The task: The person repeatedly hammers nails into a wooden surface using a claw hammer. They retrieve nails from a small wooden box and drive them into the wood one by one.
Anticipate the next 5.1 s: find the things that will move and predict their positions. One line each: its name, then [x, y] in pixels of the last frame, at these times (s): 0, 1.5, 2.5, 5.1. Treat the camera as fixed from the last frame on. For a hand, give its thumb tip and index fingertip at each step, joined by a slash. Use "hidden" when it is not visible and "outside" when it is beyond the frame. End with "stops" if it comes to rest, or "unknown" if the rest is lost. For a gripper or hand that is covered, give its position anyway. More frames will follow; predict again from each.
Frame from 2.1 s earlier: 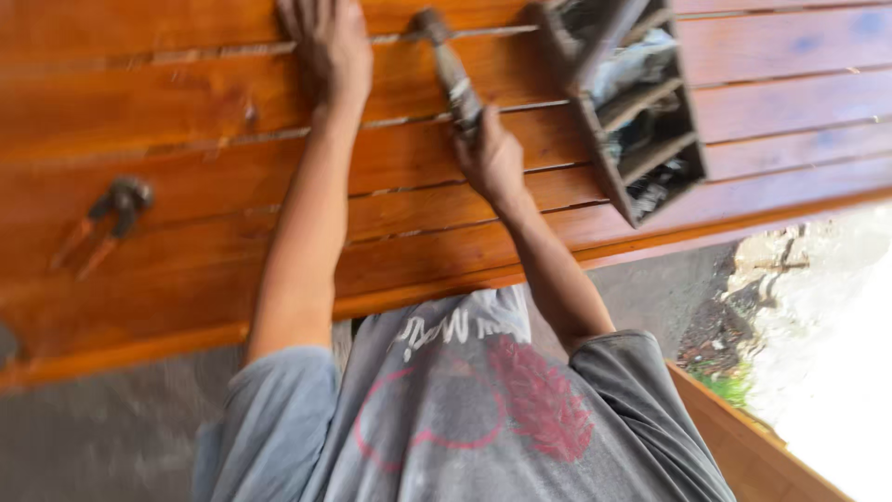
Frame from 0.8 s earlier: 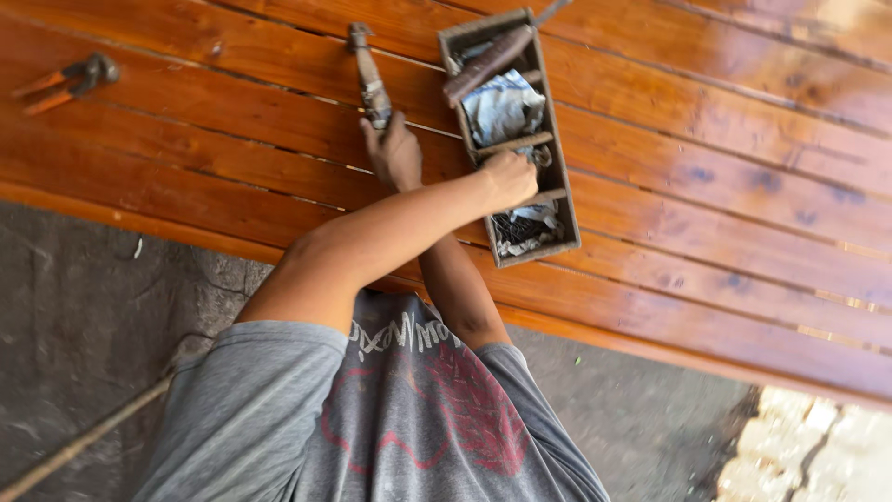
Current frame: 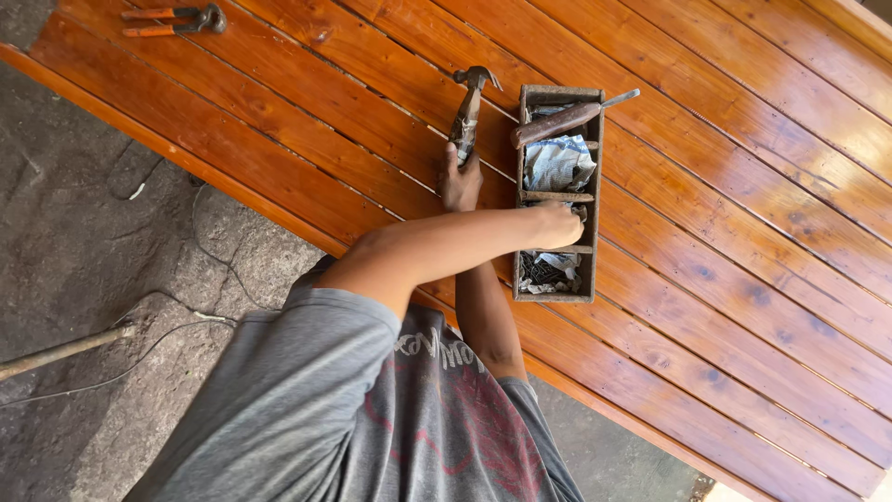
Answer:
claw hammer with wrapped wooden handle: [468, 117] [507, 81] outside [532, 34]
left hand: [563, 232]/[560, 227] outside outside outside
right hand: [451, 144]/[453, 158] [478, 110]/[482, 128] [488, 36]/[515, 36] [490, 48]/[518, 49]

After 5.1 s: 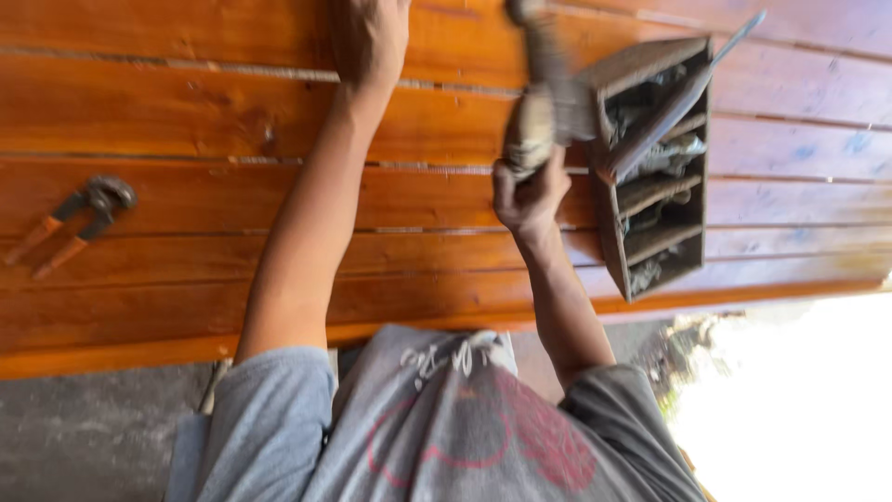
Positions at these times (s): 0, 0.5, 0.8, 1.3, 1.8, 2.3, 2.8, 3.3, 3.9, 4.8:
claw hammer with wrapped wooden handle: [537, 105] [528, 69] [500, 64] [495, 78] [517, 179] [535, 206] [592, 245] [740, 272] [769, 312] [719, 290]
right hand: [495, 142]/[525, 123] [506, 133]/[529, 127] [492, 134]/[512, 131] [482, 148]/[505, 145] [505, 228]/[516, 228] [523, 250]/[531, 249] [571, 293]/[575, 281] [690, 316]/[682, 293] [739, 336]/[723, 313] [704, 315]/[684, 305]

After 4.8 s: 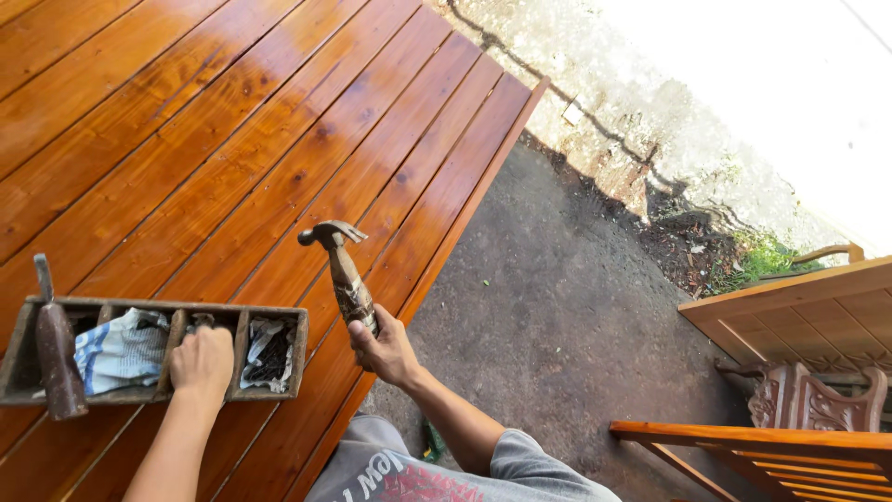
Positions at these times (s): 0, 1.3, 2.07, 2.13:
claw hammer with wrapped wooden handle: [347, 282] [16, 483] outside outside
left hand: [214, 336]/[215, 342] outside outside outside
right hand: [353, 321]/[355, 320] outside outside/[7, 498] outside

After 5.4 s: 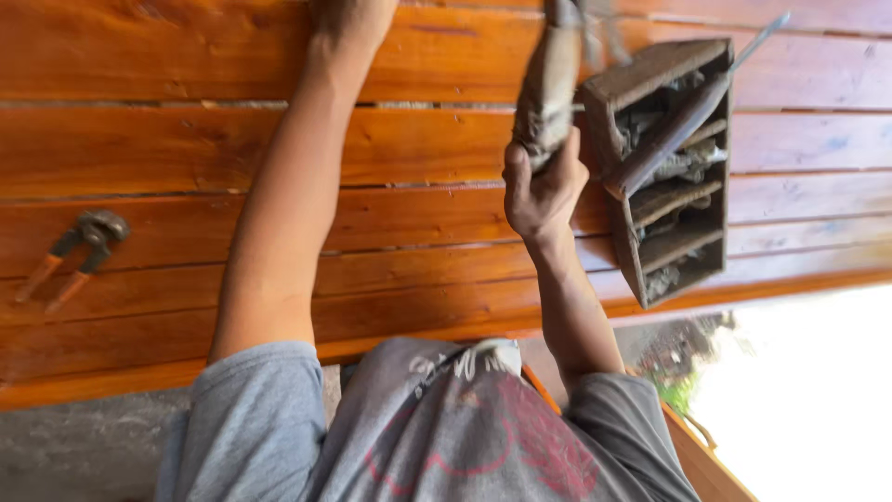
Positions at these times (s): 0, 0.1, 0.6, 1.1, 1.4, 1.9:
claw hammer with wrapped wooden handle: [549, 77] [565, 99] [502, 80] [506, 59] [493, 47] [511, 58]
right hand: [511, 145]/[529, 135] [501, 145]/[528, 133] [491, 135]/[514, 129] [499, 124]/[529, 117] [485, 118]/[517, 112] [501, 120]/[524, 113]

